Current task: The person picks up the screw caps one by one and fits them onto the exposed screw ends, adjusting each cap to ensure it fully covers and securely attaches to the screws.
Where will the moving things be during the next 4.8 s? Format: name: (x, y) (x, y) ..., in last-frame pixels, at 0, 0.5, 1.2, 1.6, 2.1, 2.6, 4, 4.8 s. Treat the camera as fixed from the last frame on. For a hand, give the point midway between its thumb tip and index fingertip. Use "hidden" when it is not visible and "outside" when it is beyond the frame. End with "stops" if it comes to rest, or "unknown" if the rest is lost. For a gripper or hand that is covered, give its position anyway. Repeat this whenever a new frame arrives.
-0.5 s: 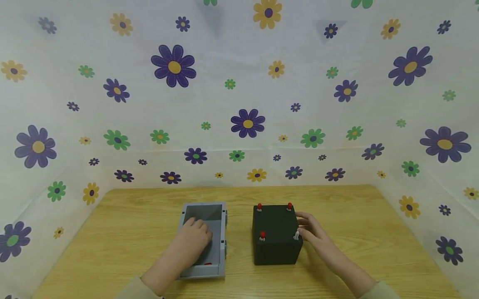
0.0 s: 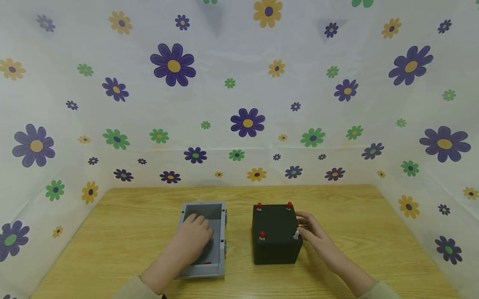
left hand: (201, 230) (206, 224) (212, 218) (217, 218) (221, 217) (227, 214) (246, 212) (258, 218)

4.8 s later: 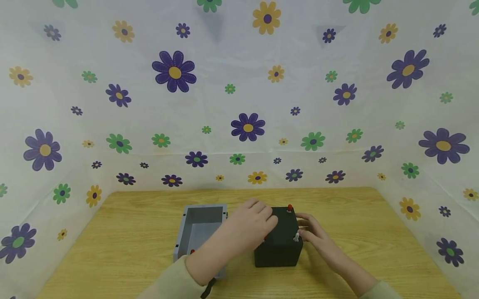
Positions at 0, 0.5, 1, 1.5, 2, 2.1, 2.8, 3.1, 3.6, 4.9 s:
left hand: (260, 222) (267, 221) (271, 224) (274, 224) (277, 227) (277, 228) (284, 226) (285, 226) (288, 228) (289, 234)

